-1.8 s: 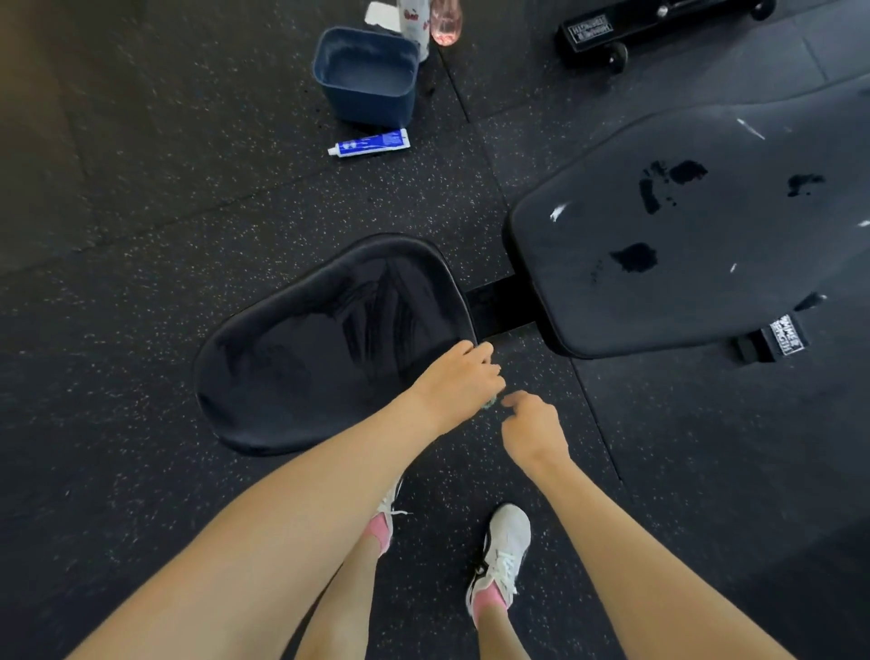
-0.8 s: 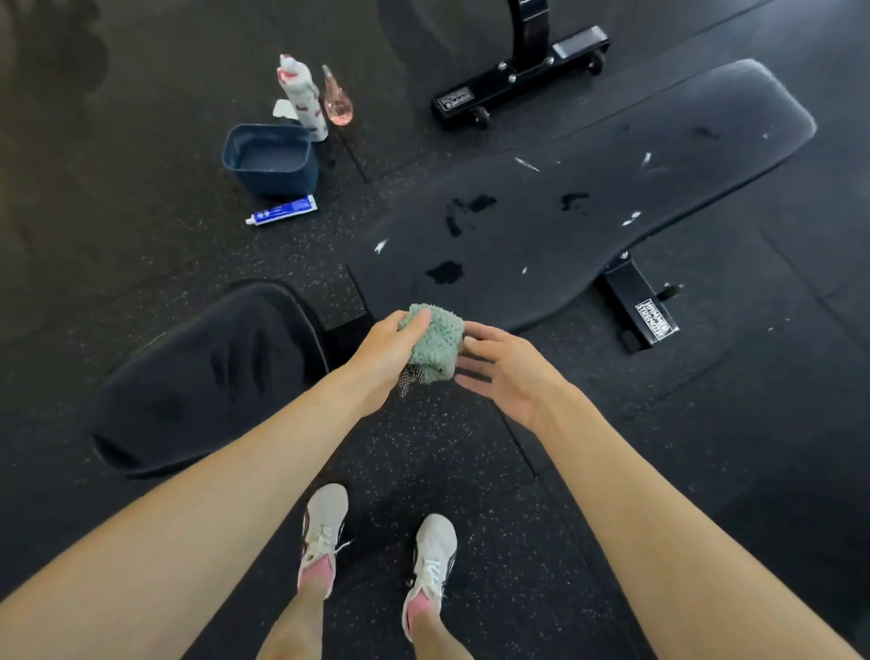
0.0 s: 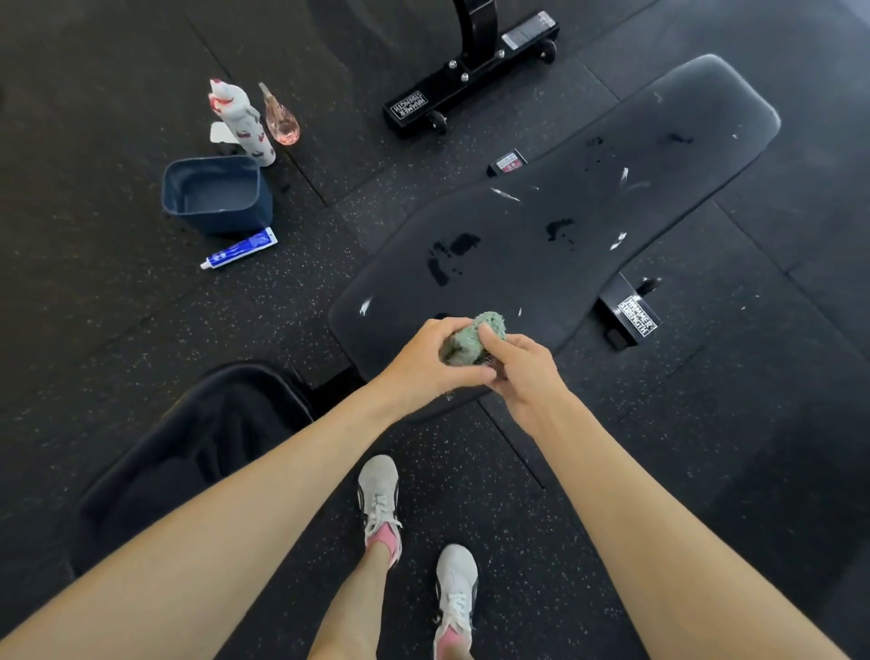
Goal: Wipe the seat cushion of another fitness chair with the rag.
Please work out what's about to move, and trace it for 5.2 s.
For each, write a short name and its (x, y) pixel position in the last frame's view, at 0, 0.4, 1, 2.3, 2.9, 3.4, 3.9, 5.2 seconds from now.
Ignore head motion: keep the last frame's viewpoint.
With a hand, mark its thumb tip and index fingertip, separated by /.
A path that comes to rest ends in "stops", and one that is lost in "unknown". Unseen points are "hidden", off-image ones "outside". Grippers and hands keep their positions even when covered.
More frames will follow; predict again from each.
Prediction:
green rag: (473, 340) (447, 301) (470, 302) (550, 280) (520, 297) (505, 309) (501, 320) (366, 342)
left hand: (493, 365)/(482, 323) (443, 281)/(452, 282) (467, 280)/(469, 276) (555, 312)/(543, 271) (509, 269)/(509, 271) (498, 293)/(478, 242) (465, 329)/(481, 310) (372, 342)/(357, 328)
right hand: (479, 329)/(476, 337) (468, 291)/(463, 296) (481, 308)/(477, 295) (541, 280)/(525, 282) (562, 287)/(544, 284) (525, 327)/(523, 293) (521, 326)/(530, 318) (433, 341)/(436, 336)

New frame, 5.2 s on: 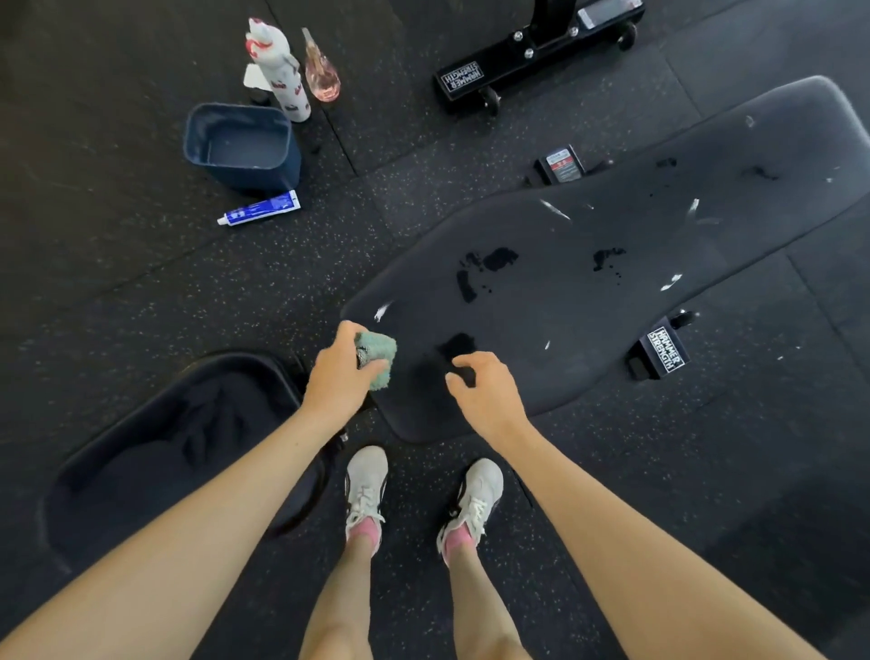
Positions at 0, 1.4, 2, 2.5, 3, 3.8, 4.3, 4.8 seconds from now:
green rag: (377, 358) (379, 332) (363, 340) (374, 364) (392, 366) (400, 416) (437, 373) (459, 422)
left hand: (383, 360)/(369, 342) (351, 347)/(377, 316) (353, 358)/(359, 328) (349, 390)/(371, 355) (370, 384)/(389, 352) (380, 447)/(397, 406) (412, 396)/(433, 358) (435, 440)/(457, 403)
right hand: (450, 371)/(453, 362) (415, 391)/(468, 332) (435, 413)/(485, 361) (422, 409)/(467, 359) (461, 410)/(466, 366) (482, 421)/(478, 373) (500, 416)/(492, 376) (504, 410)/(493, 370)

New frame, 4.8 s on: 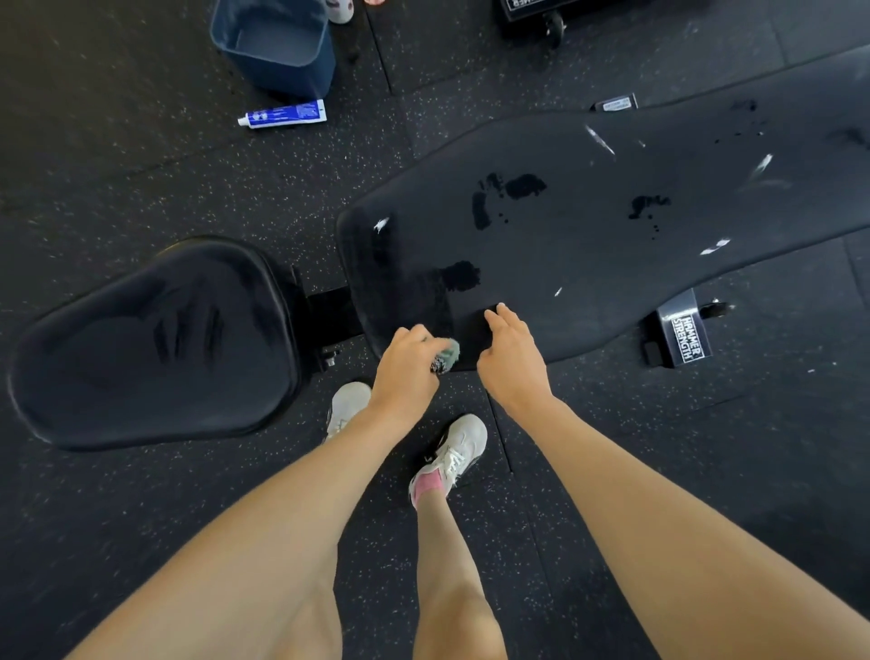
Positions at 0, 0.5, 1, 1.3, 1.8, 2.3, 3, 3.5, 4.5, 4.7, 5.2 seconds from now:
green rag: (444, 355) (447, 343) (445, 370) (466, 288) (434, 227) (442, 288) (398, 161) (378, 190) (395, 250) (382, 239) (397, 272)
left hand: (416, 368)/(447, 335) (415, 363)/(448, 330) (411, 397)/(443, 365) (432, 304)/(464, 278) (405, 234)/(420, 216) (405, 299)/(435, 280) (393, 171)/(387, 152) (388, 202)/(364, 186) (364, 278)/(383, 257) (347, 260)/(375, 234) (374, 272)/(404, 253)
right hand: (496, 349)/(492, 307) (499, 349)/(494, 309) (500, 347)/(493, 306) (494, 329)/(491, 305) (489, 324)/(488, 300) (468, 292)/(485, 247) (439, 248)/(469, 203) (427, 243)/(446, 194) (430, 268)/(447, 214) (436, 266)/(452, 214) (449, 257)/(469, 206)

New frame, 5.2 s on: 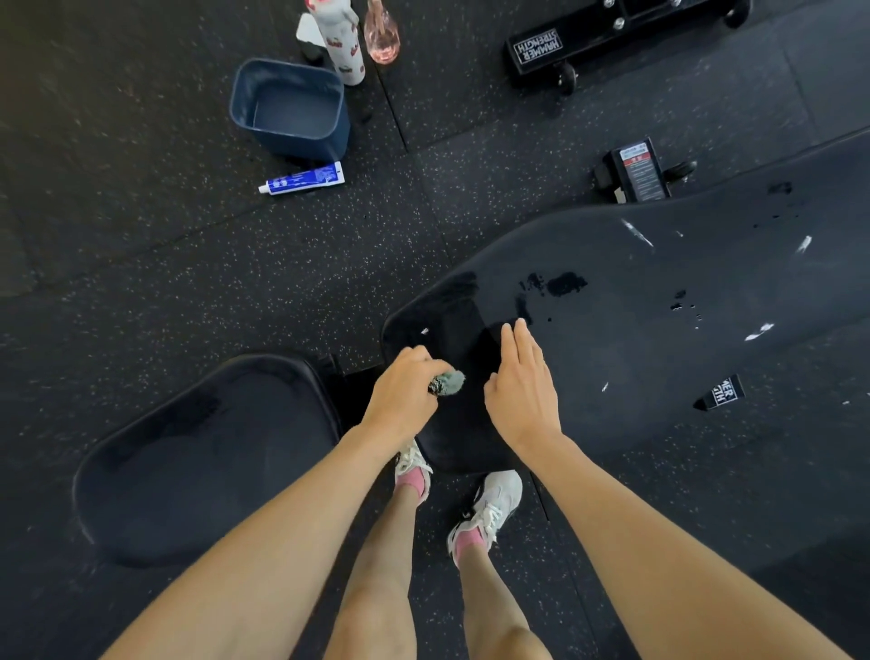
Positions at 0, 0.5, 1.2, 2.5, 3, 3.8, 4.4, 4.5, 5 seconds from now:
green rag: (446, 382) (490, 277) (498, 288) (529, 411) (534, 452) (565, 455) (547, 439) (565, 436) (595, 441)
left hand: (424, 385)/(451, 361) (467, 292)/(477, 264) (472, 301)/(492, 280) (502, 416)/(530, 393) (510, 476)/(533, 443) (557, 479)/(551, 448) (553, 460)/(532, 438) (572, 459)/(548, 434) (602, 465)/(577, 440)
right hand: (498, 368)/(515, 316) (536, 363)/(555, 317) (551, 362)/(566, 318) (569, 422)/(564, 361) (576, 432)/(558, 377) (634, 473)/(633, 413) (656, 439)/(645, 385) (668, 431)/(655, 380) (680, 410)/(659, 369)

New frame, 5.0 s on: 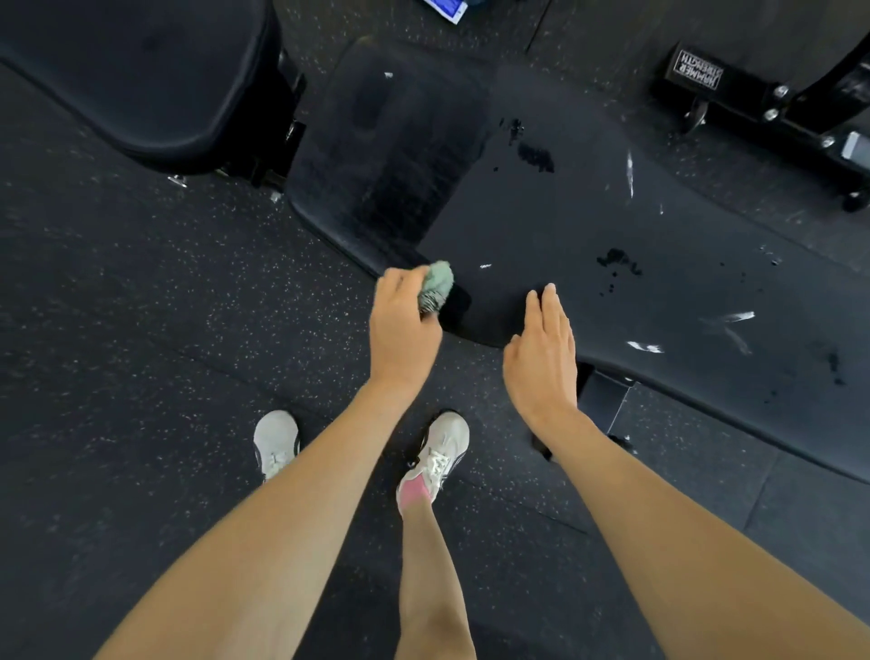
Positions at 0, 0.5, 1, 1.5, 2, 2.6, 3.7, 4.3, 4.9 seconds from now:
green rag: (435, 287) (486, 284) (432, 207) (517, 292) (505, 276) (494, 208) (537, 201) (567, 194) (521, 123)
left hand: (421, 311)/(422, 271) (465, 309)/(474, 268) (411, 232)/(419, 196) (492, 303)/(516, 270) (478, 287)/(491, 262) (473, 224)/(477, 200) (521, 214)/(527, 191) (545, 204)/(554, 183) (503, 139)/(504, 109)
right hand: (525, 336)/(541, 289) (541, 317)/(555, 262) (555, 306)/(577, 255) (561, 309)/(572, 253) (559, 316)/(566, 257) (558, 283)/(568, 231) (580, 304)/(563, 237) (578, 299)/(563, 235) (601, 219)/(604, 175)

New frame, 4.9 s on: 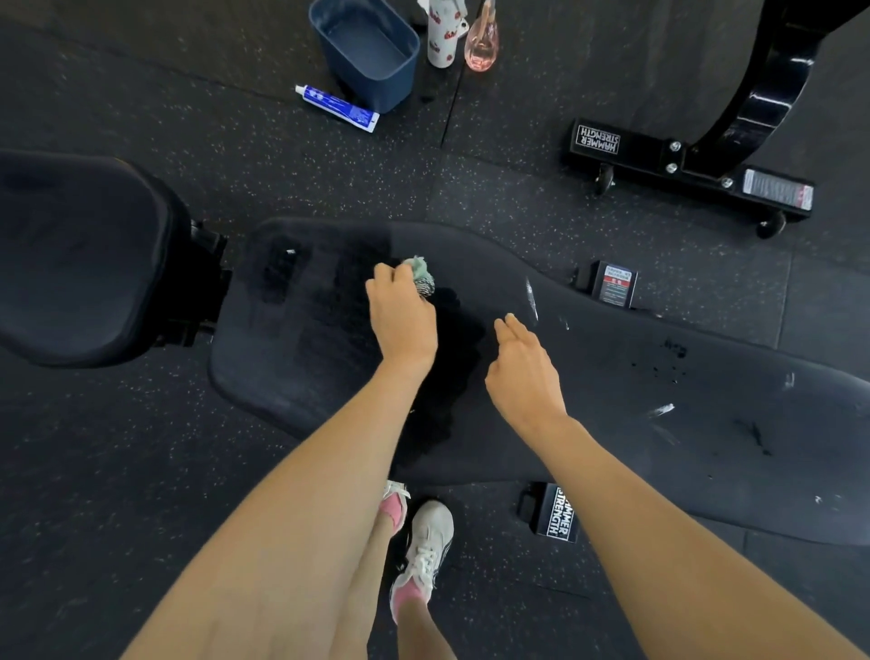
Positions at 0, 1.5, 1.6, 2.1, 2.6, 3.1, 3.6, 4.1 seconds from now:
green rag: (420, 276) (413, 216) (444, 227) (420, 211) (521, 252) (457, 257) (541, 292) (562, 326)
left hand: (405, 294)/(402, 265) (393, 232)/(396, 202) (424, 244)/(427, 209) (403, 224)/(405, 197) (497, 260)/(508, 235) (446, 270)/(439, 239) (523, 307)/(536, 276) (545, 345)/(551, 308)
right hand: (507, 357)/(504, 311) (498, 348)/(487, 303) (499, 350)/(486, 305) (514, 346)/(510, 304) (562, 365)/(570, 318) (580, 359)/(599, 313) (585, 375)/(597, 325) (588, 385)/(599, 337)

